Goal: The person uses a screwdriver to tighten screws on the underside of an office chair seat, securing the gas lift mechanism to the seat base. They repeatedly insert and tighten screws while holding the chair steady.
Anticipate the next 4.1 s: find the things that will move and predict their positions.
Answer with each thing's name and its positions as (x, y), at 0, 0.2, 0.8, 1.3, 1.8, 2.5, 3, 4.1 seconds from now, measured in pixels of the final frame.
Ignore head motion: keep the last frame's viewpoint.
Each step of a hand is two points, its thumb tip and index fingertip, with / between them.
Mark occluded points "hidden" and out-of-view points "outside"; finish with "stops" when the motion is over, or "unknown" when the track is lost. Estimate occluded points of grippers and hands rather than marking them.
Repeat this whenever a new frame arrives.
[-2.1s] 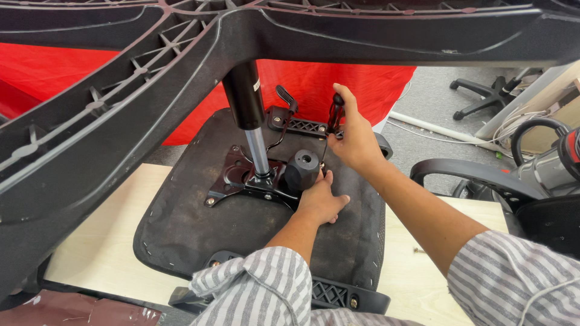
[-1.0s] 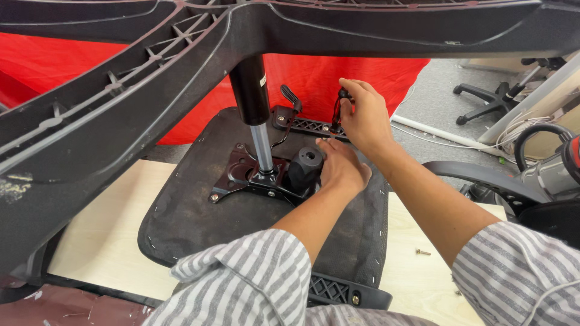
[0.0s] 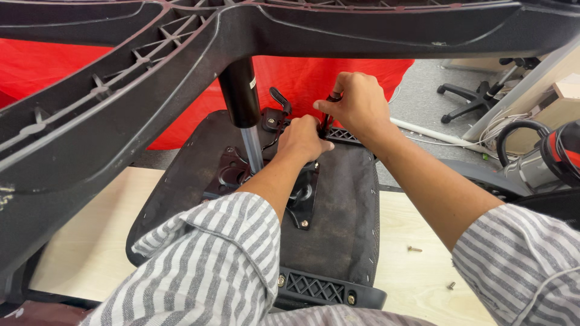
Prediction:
left hand: (331, 148)/(318, 129) (333, 147)/(321, 135) (328, 148)/(317, 134) (331, 142)/(323, 130) (328, 143)/(323, 120) (328, 138)/(323, 127) (331, 140)/(322, 124) (324, 142)/(322, 114)
right hand: (320, 106)/(342, 98) (314, 106)/(344, 100) (322, 115)/(335, 100) (319, 111)/(339, 96) (334, 117)/(332, 82) (330, 111)/(336, 83) (327, 114)/(331, 84) (325, 118)/(335, 106)

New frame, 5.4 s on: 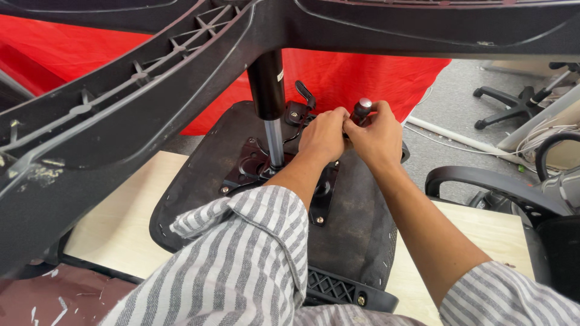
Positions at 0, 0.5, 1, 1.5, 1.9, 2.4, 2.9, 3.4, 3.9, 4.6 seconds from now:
left hand: (349, 142)/(346, 120) (343, 135)/(343, 110) (342, 131)/(346, 108) (345, 131)/(342, 103) (346, 133)/(346, 113) (343, 129)/(345, 111) (344, 136)/(341, 109) (359, 132)/(347, 114) (363, 132)/(345, 107) (355, 131)/(349, 109)
right hand: (346, 120)/(367, 112) (347, 127)/(358, 110) (344, 126)/(360, 116) (348, 125)/(363, 94) (346, 123)/(360, 101) (346, 126)/(356, 113) (347, 139)/(353, 117) (347, 141)/(351, 140) (339, 141)/(349, 124) (346, 139)/(360, 114)

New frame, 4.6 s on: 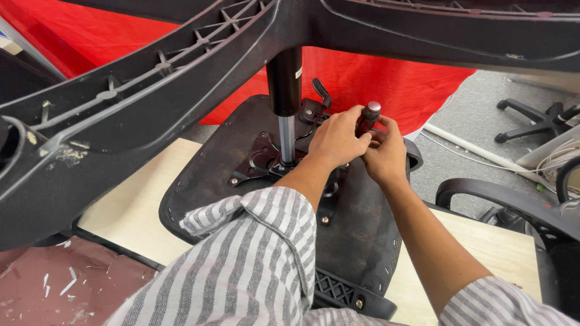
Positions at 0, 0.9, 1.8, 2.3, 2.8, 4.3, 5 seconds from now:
left hand: (368, 137)/(364, 114) (366, 137)/(363, 111) (367, 132)/(362, 100) (373, 135)/(363, 109) (367, 134)/(363, 102) (370, 135)/(363, 104) (368, 134)/(363, 96)
right hand: (359, 144)/(375, 120) (359, 145)/(360, 132) (355, 140)/(361, 126) (357, 138)/(365, 132) (351, 138)/(359, 124) (353, 139)/(364, 127) (354, 143)/(361, 138)

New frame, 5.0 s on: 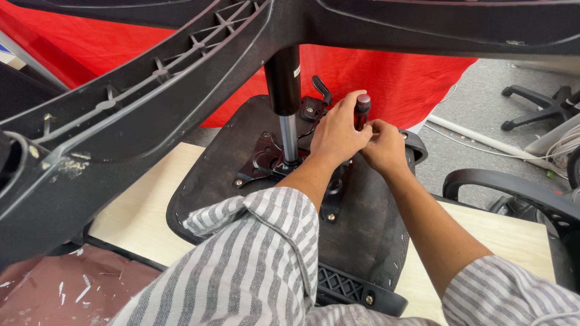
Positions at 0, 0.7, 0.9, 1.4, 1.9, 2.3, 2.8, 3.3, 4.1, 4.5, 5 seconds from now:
left hand: (369, 128)/(363, 91) (363, 127)/(357, 93) (361, 128)/(356, 91) (365, 130)/(356, 93) (361, 130)/(356, 94) (363, 133)/(359, 115) (369, 137)/(357, 119) (363, 135)/(359, 124) (364, 141)/(357, 129) (363, 136)/(358, 124) (361, 135)/(357, 124)
right hand: (356, 138)/(363, 133) (354, 136)/(365, 112) (356, 137)/(365, 113) (356, 134)/(362, 132) (370, 125)/(376, 85) (363, 117)/(360, 92) (355, 114)/(381, 108) (358, 118)/(361, 100) (356, 120)/(383, 118) (346, 118)/(389, 119) (367, 132)/(362, 116)

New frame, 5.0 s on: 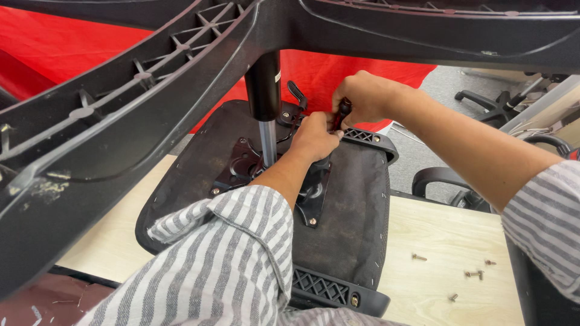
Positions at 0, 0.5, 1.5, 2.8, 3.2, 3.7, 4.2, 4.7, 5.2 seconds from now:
screwdriver with black and red handle: (338, 122) (335, 125) (330, 126) (340, 132) (340, 133) (347, 136) (339, 135) (333, 130) (341, 140)
left hand: (341, 133)/(336, 122) (326, 121)/(326, 115) (320, 134)/(320, 136) (320, 137)/(326, 143) (322, 137)/(327, 142) (322, 138)/(325, 143) (321, 134)/(324, 141) (326, 136)/(322, 139) (323, 132)/(322, 137)
right hand: (347, 129)/(341, 114) (340, 127)/(343, 123) (337, 134)/(331, 126) (345, 138)/(351, 131) (343, 134)/(352, 127) (364, 138)/(361, 125) (348, 137)/(350, 125) (339, 138)/(340, 128) (346, 143)/(351, 128)

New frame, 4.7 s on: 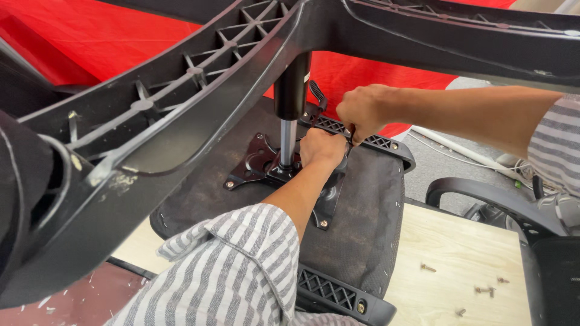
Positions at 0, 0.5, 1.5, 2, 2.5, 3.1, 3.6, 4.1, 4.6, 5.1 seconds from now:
screwdriver with black and red handle: (351, 136) (358, 147) (442, 252) (484, 264) (489, 252) (500, 247) (445, 208) (377, 190) (315, 190) (280, 185)
small metal screw: (503, 281) (503, 281) (503, 281) (503, 281) hidden hidden hidden (383, 208) hidden hidden
black five-legged chair base: (297, 17) (297, 17) (297, 17) (297, 17) (297, 17) (297, 17) (297, 17) (297, 17) (297, 17) (296, 4)
left hand: (343, 142)/(338, 145) (341, 138)/(338, 142) (432, 228)/(428, 221) (452, 264)/(449, 258) (440, 268)/(435, 263) (442, 266)/(435, 261) (436, 240)/(436, 237) (384, 224)/(377, 223) (307, 155)/(240, 126) (215, 99)/(194, 65)
right hand: (356, 145)/(357, 135) (363, 151)/(368, 135) (440, 268)/(442, 275) (478, 283)/(479, 280) (486, 265)/(489, 263) (497, 261)/(501, 261) (433, 221)/(433, 221) (372, 209)/(372, 205) (306, 210)/(310, 211) (267, 202)/(271, 201)

